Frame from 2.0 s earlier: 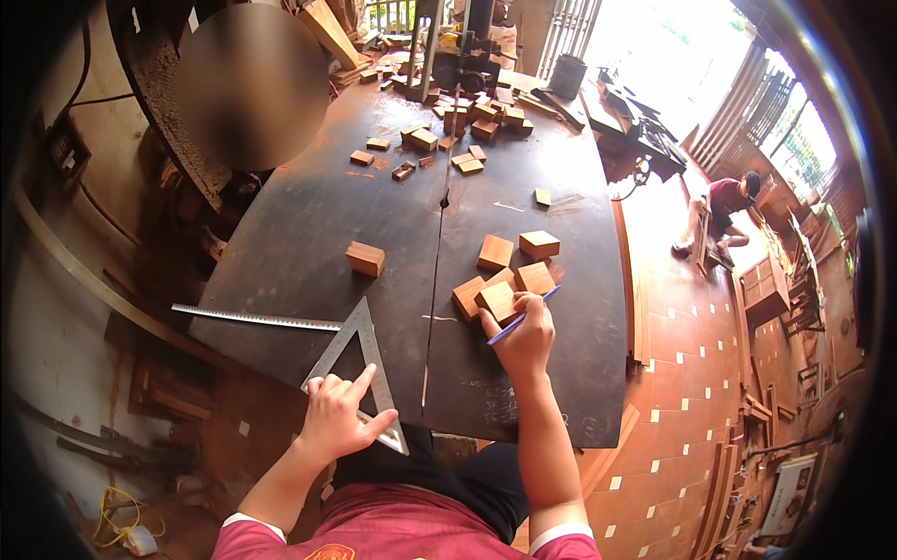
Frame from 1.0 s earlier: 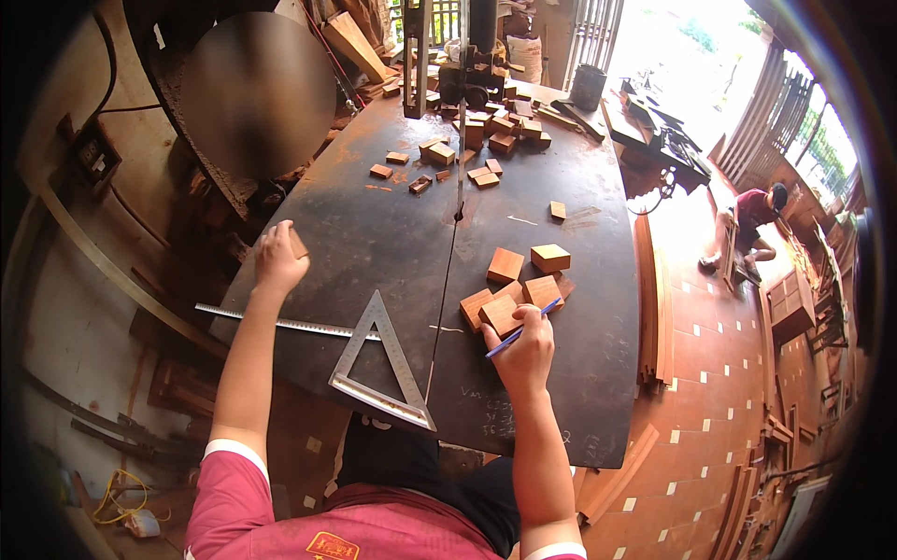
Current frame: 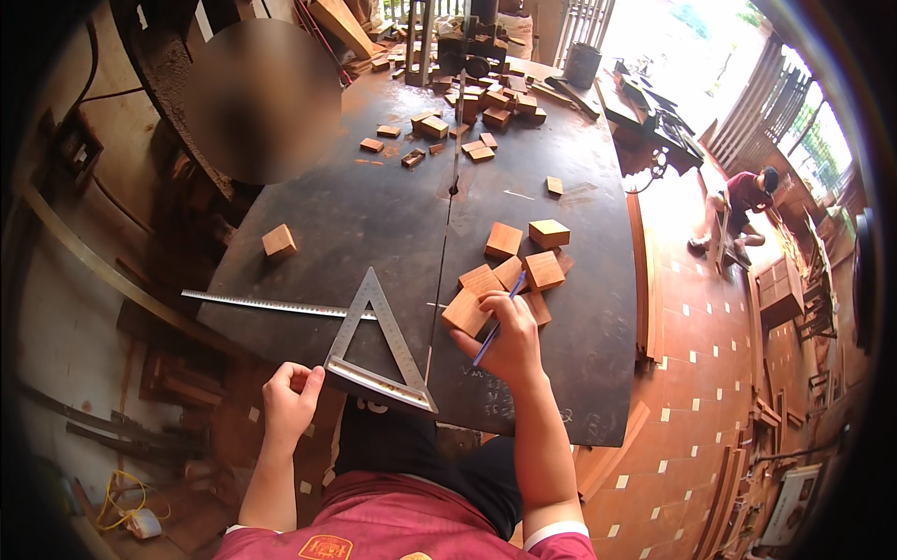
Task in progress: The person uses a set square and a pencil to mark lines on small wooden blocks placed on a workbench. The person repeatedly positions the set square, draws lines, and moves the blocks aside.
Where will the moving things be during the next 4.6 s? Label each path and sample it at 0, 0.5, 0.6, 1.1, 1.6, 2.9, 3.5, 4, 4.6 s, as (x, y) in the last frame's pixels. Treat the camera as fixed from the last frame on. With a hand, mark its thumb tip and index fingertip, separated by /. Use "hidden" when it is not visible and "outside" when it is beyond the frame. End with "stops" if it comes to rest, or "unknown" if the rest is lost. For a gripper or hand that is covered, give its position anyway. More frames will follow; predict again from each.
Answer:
blue pen: (499, 319) (478, 331) (477, 332) (486, 331) (486, 328) (464, 334) (454, 334) (457, 330) (467, 334)
small wooden block: (467, 312) (450, 331) (449, 334) (449, 334) (448, 332) (430, 340) (427, 341) (429, 334) (437, 342)
left hand: (328, 371)/(313, 377) (328, 364)/(303, 381) (329, 362)/(306, 369) (352, 347)/(336, 341) (336, 325)/(339, 337) (333, 320)/(338, 334) stops
right hand: (459, 331)/(485, 310) (449, 353)/(465, 324) (449, 354)/(465, 324) (455, 356)/(469, 321) (456, 355)/(468, 320) (431, 371)/(447, 324) (429, 366)/(440, 320) (430, 362)/(443, 317) (434, 370)/(451, 317)

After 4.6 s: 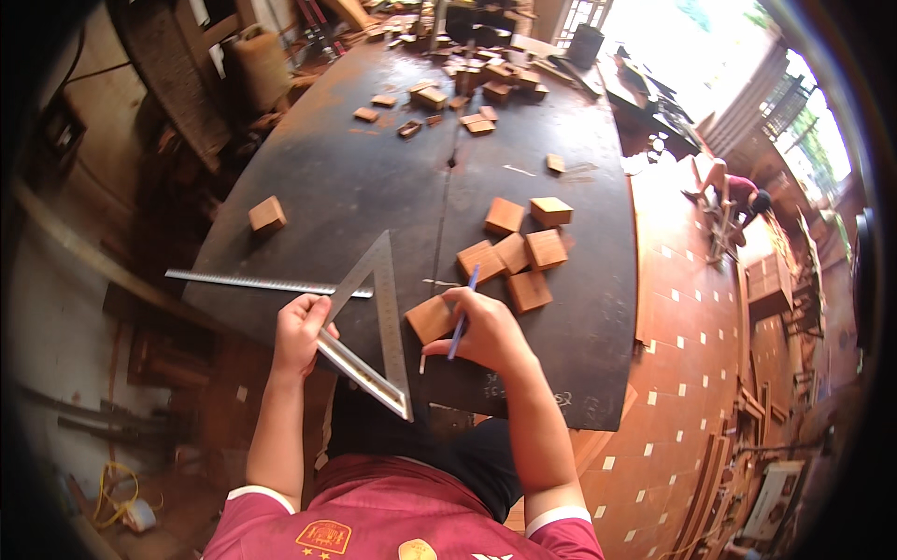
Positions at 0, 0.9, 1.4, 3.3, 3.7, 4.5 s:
metal triangular set square: (391, 325) (402, 337) stops
left hand: (324, 295)/(331, 308) (343, 306)/(346, 319) (345, 305)/(349, 317) (341, 307)/(344, 316) stops

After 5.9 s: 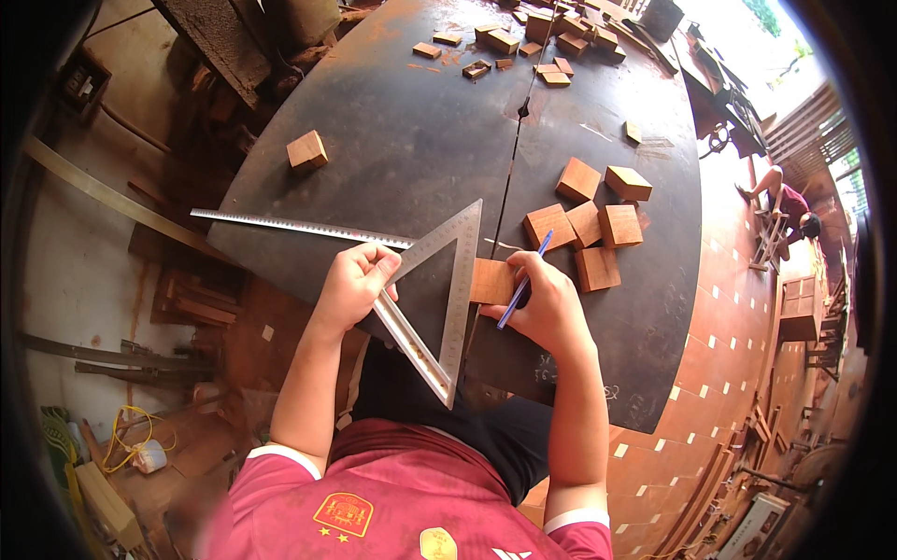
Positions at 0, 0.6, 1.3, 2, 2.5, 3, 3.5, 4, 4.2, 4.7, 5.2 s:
blue pen: (524, 281) (526, 280) (525, 280) (523, 281) (526, 282) (526, 282) (526, 282) (575, 274) (541, 256) (538, 300) (537, 298)

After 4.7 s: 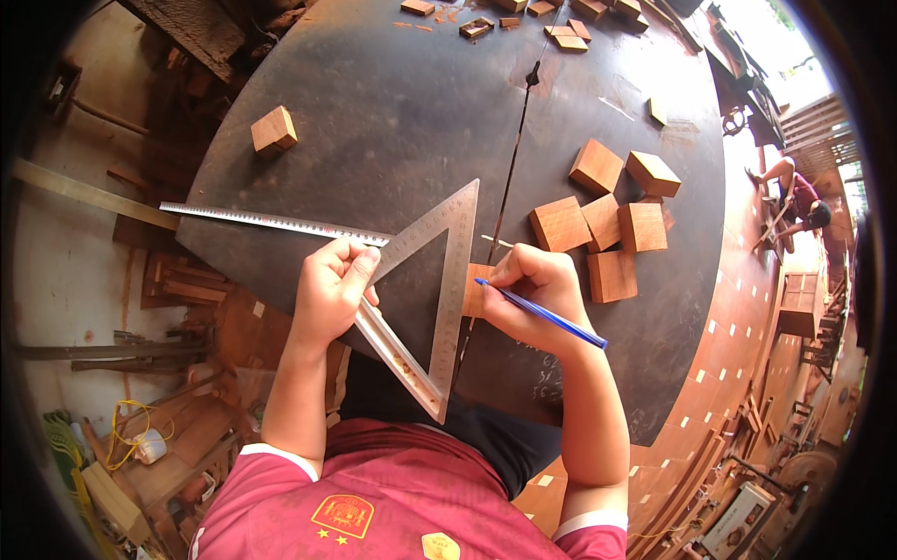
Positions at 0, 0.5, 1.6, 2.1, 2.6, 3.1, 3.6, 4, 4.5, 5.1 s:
metal triangular set square: (451, 301) (450, 301) (452, 301) (452, 302) (451, 301) (451, 301) (451, 301) (452, 302) (410, 299) (425, 292)
blue pen: (542, 312) (541, 309) (536, 307) (535, 307) (536, 308) (536, 308) (533, 309) (574, 288) (516, 304) (485, 305)
small wooden block: (478, 291) (478, 291) (478, 291) (478, 291) (478, 291) (478, 291) (478, 291) (478, 291) (481, 283) (440, 275)
left hand: (372, 251)/(375, 268) (372, 251)/(374, 269) (373, 250)/(378, 267) (374, 246)/(378, 266) (374, 248)/(381, 264) (375, 249)/(380, 265) (374, 250)/(380, 265) (375, 249)/(380, 264) (324, 257)/(332, 276) (339, 251)/(348, 269)
right hand: (487, 288)/(502, 290) (486, 291)/(500, 291) (483, 289)/(500, 289) (481, 290)/(499, 289) (483, 291)/(499, 289) (481, 291)/(497, 288) (480, 289)/(497, 289) (520, 261)/(533, 267) (473, 320)/(499, 258) (460, 302)/(469, 261)

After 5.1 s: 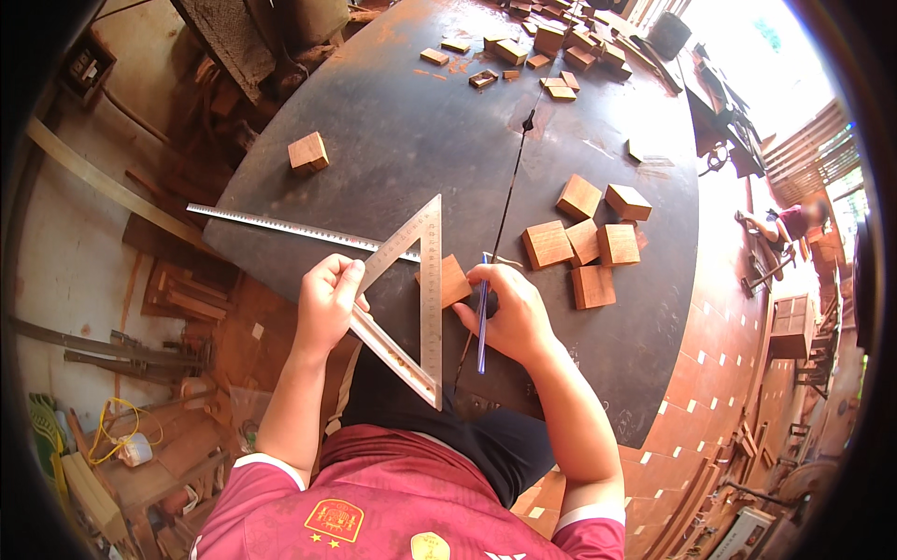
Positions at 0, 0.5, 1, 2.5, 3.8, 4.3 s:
metal triangular set square: (430, 302) (435, 301) (432, 308) (434, 311) (397, 282) (399, 268)
blue pen: (482, 314) (480, 308) (531, 311) (512, 290) (466, 281) (522, 243)
left hand: (358, 262)/(364, 279) (365, 258)/(369, 275) (374, 253)/(376, 267) (377, 255)/(377, 271) (356, 236)/(351, 254) (367, 228)/(365, 240)
right hand: (460, 311)/(470, 274) (454, 321)/(471, 271) (481, 287)/(485, 280) (470, 279)/(471, 275) (448, 274)/(452, 267) (489, 246)/(486, 238)

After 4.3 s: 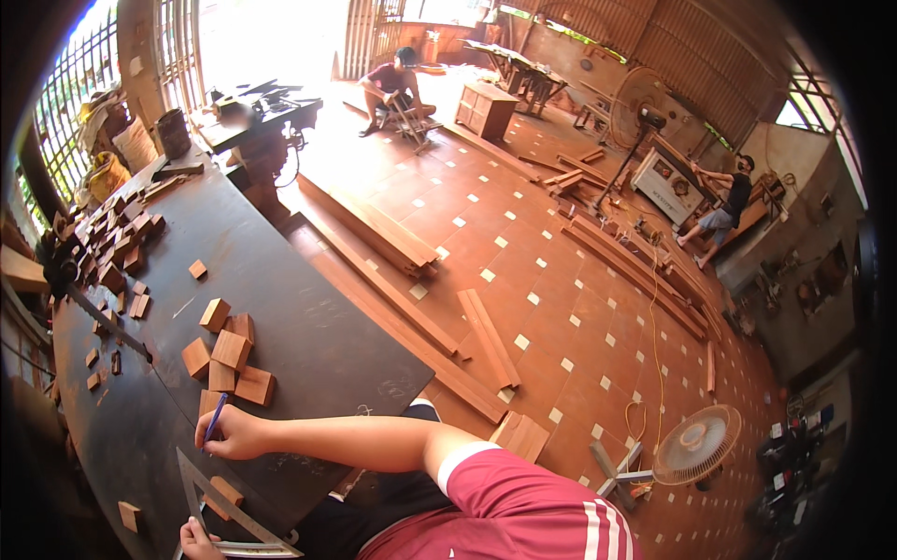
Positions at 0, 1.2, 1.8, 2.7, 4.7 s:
metal triangular set square: (227, 505) (227, 505) (232, 506) (229, 506) (251, 504)
blue pen: (214, 421) hidden hidden hidden (252, 453)
left hand: (189, 512)/(200, 517) (190, 508)/(198, 514) (191, 518)/(204, 526) (193, 512)/(199, 516) (207, 519)/(218, 525)
right hand: (208, 448)/(203, 447) (704, 527)/(697, 530) (695, 521)/(689, 525) (683, 527)/(680, 532) (236, 473)/(237, 469)

